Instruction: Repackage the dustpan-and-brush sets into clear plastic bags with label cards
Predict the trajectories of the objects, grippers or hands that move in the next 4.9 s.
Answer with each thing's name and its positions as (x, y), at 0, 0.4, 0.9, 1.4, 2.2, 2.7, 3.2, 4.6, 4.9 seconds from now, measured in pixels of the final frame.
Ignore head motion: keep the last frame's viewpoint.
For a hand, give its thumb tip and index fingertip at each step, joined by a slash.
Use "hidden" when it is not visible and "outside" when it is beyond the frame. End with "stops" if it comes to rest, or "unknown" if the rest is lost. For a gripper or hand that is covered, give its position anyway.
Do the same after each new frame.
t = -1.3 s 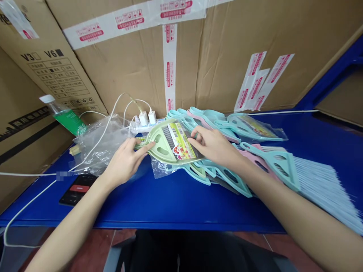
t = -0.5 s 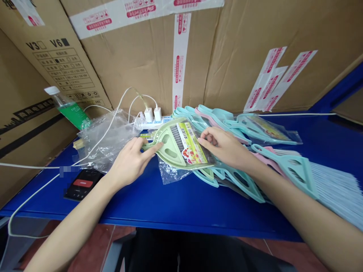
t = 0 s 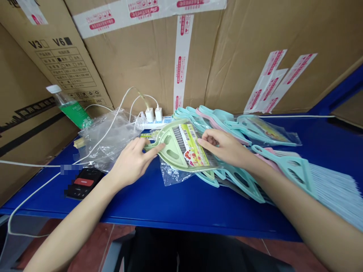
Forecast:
green dustpan: (180, 146) (180, 146) (179, 146) (184, 150) (126, 181) (151, 165) (180, 146) (181, 129) (183, 134)
green hand brush: (179, 147) (179, 148) (178, 148) (182, 152) (125, 182) (149, 167) (176, 147) (181, 136) (184, 141)
yellow label card: (193, 146) (193, 146) (192, 146) (202, 147) (168, 134) hidden hidden (165, 136) (165, 136)
clear plastic bag: (183, 157) (183, 157) (183, 157) (187, 161) (144, 185) (158, 172) (174, 154) (120, 146) (111, 136)
left hand: (154, 154)/(163, 145) (152, 154)/(162, 145) (153, 154)/(162, 146) (154, 156)/(166, 148) (82, 204)/(103, 184) (113, 179)/(128, 165) (161, 175)/(167, 148) (137, 135)/(130, 118) (154, 144)/(157, 134)
right hand: (197, 139)/(205, 146) (197, 142)/(203, 147) (200, 134)/(201, 141) (196, 144)/(188, 130) (171, 131)/(159, 128) (173, 149)/(168, 146) (189, 143)/(183, 136) (197, 133)/(192, 125) (200, 133)/(190, 126)

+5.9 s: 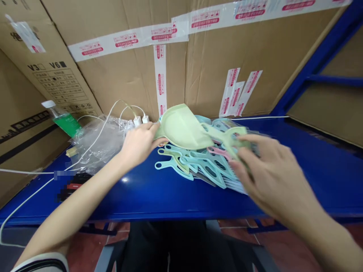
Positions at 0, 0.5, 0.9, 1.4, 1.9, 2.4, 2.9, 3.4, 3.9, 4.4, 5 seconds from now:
green dustpan: (183, 127) (186, 111) (193, 111) (199, 105) (211, 122) (208, 126) (207, 126) (209, 127) (214, 129) stops
green hand brush: (237, 142) (259, 158) (266, 163) stops
light blue dustpan: (227, 125) (227, 125) (232, 127) (233, 119) (243, 110) (237, 113) (229, 117) (224, 117) (180, 130) (155, 148) (153, 154)
light blue hand brush: (226, 125) (226, 125) (231, 126) (233, 119) (244, 109) (238, 113) (230, 116) (224, 116) (178, 131) (150, 150) (148, 156)
yellow label card: (238, 132) (238, 132) hidden hidden hidden hidden hidden hidden (184, 124) (163, 145) (161, 153)
clear plastic bag: (230, 125) (230, 125) (235, 126) (238, 119) (246, 112) (240, 114) (233, 117) (228, 117) (185, 128) (157, 155) (151, 162)
left hand: (165, 139)/(157, 127) (171, 117)/(164, 114) (178, 116)/(170, 112) (184, 107)/(177, 108) (203, 117)/(198, 113) (194, 119)/(197, 117) (191, 120)/(195, 119) (192, 120)/(192, 110) (171, 141)/(169, 128) (133, 163)/(141, 149) (131, 171)/(140, 156)
right hand: (228, 159)/(226, 159) (255, 157)/(265, 166) (227, 136)/(227, 132) (233, 129)/(230, 128) (243, 122)/(247, 123) (238, 125)/(243, 126) (234, 128)/(238, 130) (231, 127)/(231, 128) (190, 146)/(180, 147) (173, 137)/(172, 140) (164, 148)/(169, 152)

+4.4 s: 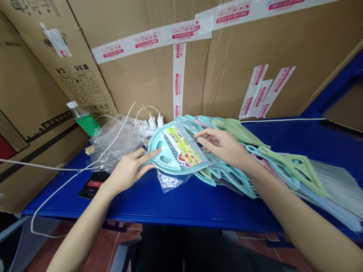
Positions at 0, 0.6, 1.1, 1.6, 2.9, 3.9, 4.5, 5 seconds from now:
light blue dustpan: (177, 150) (175, 156) (176, 161) (159, 168) (182, 156) (186, 140) (193, 127) (192, 128)
light blue hand brush: (172, 151) (170, 158) (171, 162) (156, 170) (177, 157) (184, 144) (192, 132) (191, 133)
yellow label card: (185, 147) (182, 155) (185, 159) (187, 140) (166, 145) stops
clear plastic bag: (180, 157) (174, 164) (176, 168) (164, 175) (183, 163) (164, 160) (124, 151) (123, 148)
left hand: (155, 165)/(161, 149) (153, 172)/(159, 157) (155, 175)/(161, 161) (139, 185)/(147, 169) (158, 168)/(165, 154) (157, 159)/(172, 150) (120, 145)/(136, 135) (120, 139)/(128, 130)
right hand: (197, 139)/(193, 141) (186, 149)/(192, 154) (187, 158)/(178, 146) (191, 137)/(180, 123) (188, 150)/(187, 143) (195, 137)/(195, 132) (208, 127)/(212, 120) (206, 128)/(208, 122)

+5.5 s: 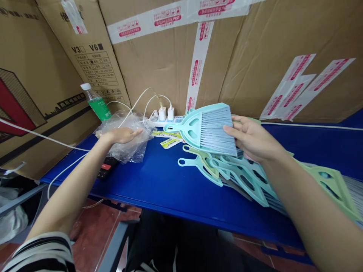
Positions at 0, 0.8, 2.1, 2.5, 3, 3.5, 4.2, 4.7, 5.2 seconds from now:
light blue dustpan: (204, 123) (198, 133) (271, 126) (254, 128) (244, 125) (245, 126) (250, 125) (248, 127) (248, 127)
light blue hand brush: (202, 129) (195, 138) (355, 167) outside (332, 173) (320, 168) (330, 167) (321, 168) (327, 171)
clear plastic bag: (129, 141) (128, 141) (133, 128) stops
pile of pastel hand brushes: (252, 178) (252, 178) (252, 178) (252, 178) (252, 178) (252, 178) (252, 178) (257, 173) (258, 171)
left hand: (140, 133)/(133, 140) (140, 133)/(144, 135) (254, 126)/(251, 116) (251, 119)/(252, 115) (233, 114)/(238, 114) (235, 118)/(239, 117) (244, 117)/(249, 114) (227, 171)/(226, 147) (208, 172)/(215, 141)
right hand: (217, 126)/(221, 120) (209, 132)/(209, 127) (317, 159)/(309, 166) (338, 187)/(351, 198) (321, 178)/(334, 190) (312, 181)/(304, 162) (311, 182)/(296, 158) (280, 173)/(282, 151) (305, 169)/(301, 153)

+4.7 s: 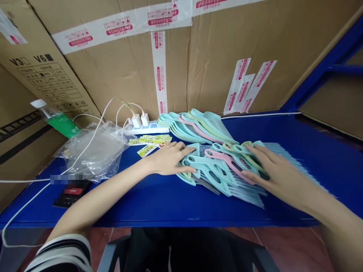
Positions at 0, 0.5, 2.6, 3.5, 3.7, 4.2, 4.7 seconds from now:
clear plastic bag: (96, 151) (96, 151) (92, 164) (96, 160) (96, 160) (98, 160) (93, 164)
left hand: (196, 173)/(195, 149) (181, 177)/(185, 145) unknown
right hand: (236, 166)/(239, 145) (254, 159)/(252, 143) (109, 163)/(103, 158) (106, 164)/(105, 155) (107, 164)/(106, 155) (107, 163)/(107, 155) (131, 156)/(128, 154)

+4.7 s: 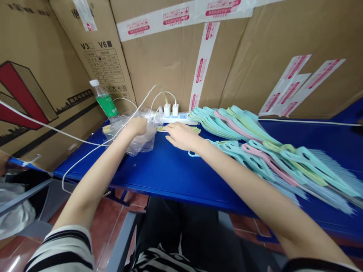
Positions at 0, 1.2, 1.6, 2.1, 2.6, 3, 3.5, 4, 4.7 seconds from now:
light blue hand brush: (314, 163) (314, 163) (314, 163) (313, 156) (311, 152) (315, 155) stops
pile of pastel hand brushes: (260, 163) (260, 161) (259, 163) (258, 163) (257, 161) (269, 156) (262, 156) stops
left hand: (151, 129)/(150, 129) (175, 136)/(178, 137) (192, 152)/(192, 149) (197, 149)/(199, 148) (196, 146)/(197, 144) (184, 153)/(177, 157) (184, 155)/(179, 159) (183, 152)/(180, 155) (185, 151)/(177, 157)
right hand: (166, 136)/(162, 134) (200, 150)/(189, 152) (209, 145)/(199, 135) (279, 162)/(269, 144) (277, 155)/(276, 141) (215, 145)/(214, 150) (198, 151)/(205, 160) (193, 157)/(197, 160) (192, 158)/(196, 161)

